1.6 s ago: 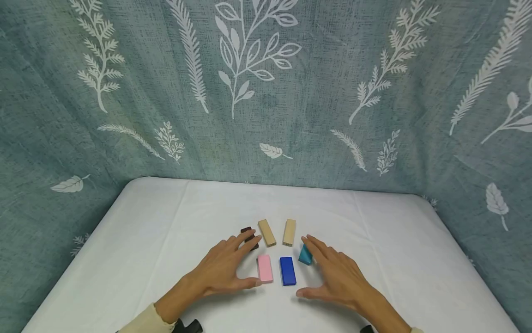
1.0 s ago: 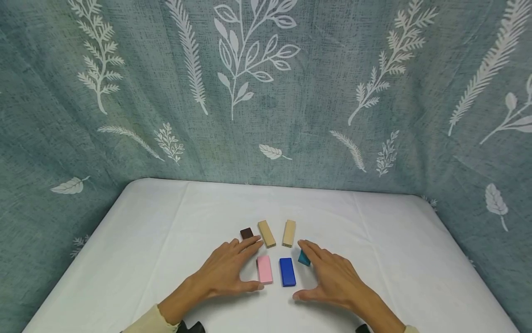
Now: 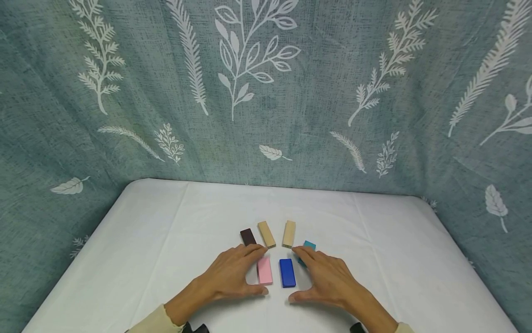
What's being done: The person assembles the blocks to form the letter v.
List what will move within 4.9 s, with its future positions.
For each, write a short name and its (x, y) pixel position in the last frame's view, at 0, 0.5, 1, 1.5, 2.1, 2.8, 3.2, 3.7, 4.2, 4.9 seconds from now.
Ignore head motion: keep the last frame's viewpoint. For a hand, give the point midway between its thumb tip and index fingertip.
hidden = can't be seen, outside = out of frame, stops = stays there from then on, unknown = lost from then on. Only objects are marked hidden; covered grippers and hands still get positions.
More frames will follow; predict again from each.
dark blue block: (288, 273) (288, 273) (288, 273) (288, 273) (288, 273) (287, 274) (287, 274) (289, 275) (292, 279) (298, 289)
right hand: (296, 267) (294, 269) (292, 272) (291, 273) (291, 271) (292, 270) (292, 270) (294, 272) (299, 277) (304, 287)

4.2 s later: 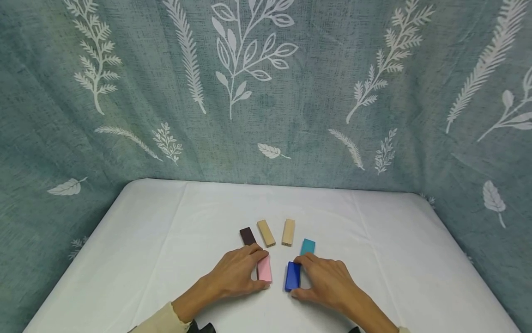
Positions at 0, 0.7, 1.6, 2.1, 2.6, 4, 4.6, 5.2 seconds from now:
pink block: (264, 268) (265, 269) (265, 269) (265, 269) (264, 270) (270, 296) (273, 303) (274, 304)
dark blue block: (293, 277) (298, 286) (298, 296) (296, 301) (295, 303) (294, 305) stops
left hand: (275, 265) (274, 265) (274, 265) (273, 265) (273, 267) (279, 292) (282, 298) (284, 298)
right hand: (299, 274) (304, 285) (305, 295) (303, 301) (301, 303) (301, 305) stops

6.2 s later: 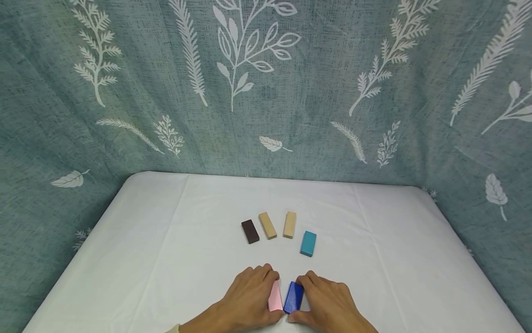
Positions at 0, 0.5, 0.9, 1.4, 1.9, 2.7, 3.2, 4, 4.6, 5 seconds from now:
right hand: (299, 298) (299, 298) (299, 298) (300, 298) (303, 294) (308, 288) (313, 282) (320, 271) (323, 264) (323, 259)

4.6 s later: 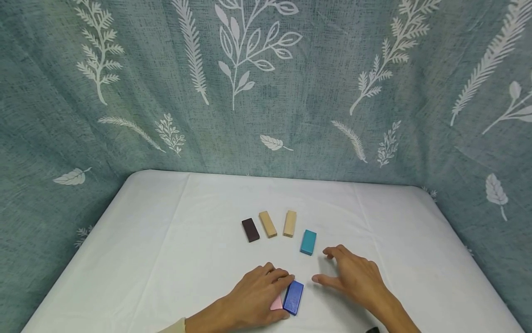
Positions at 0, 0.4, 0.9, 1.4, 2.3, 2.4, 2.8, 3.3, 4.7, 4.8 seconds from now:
right hand: (323, 263) (323, 257) (325, 250) (325, 241) (319, 237) (319, 237) (317, 238) stops

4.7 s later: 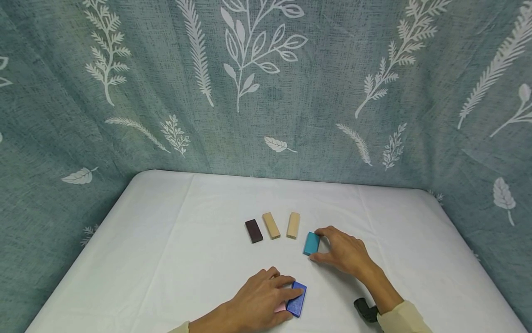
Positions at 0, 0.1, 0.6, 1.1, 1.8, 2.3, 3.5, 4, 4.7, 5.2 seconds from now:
teal block: (312, 244) (312, 244) (312, 244) (311, 245) (309, 253) (308, 259) (305, 269) stops
right hand: (318, 242) (318, 242) (318, 242) (318, 242) (316, 250) (314, 257) (310, 269) stops

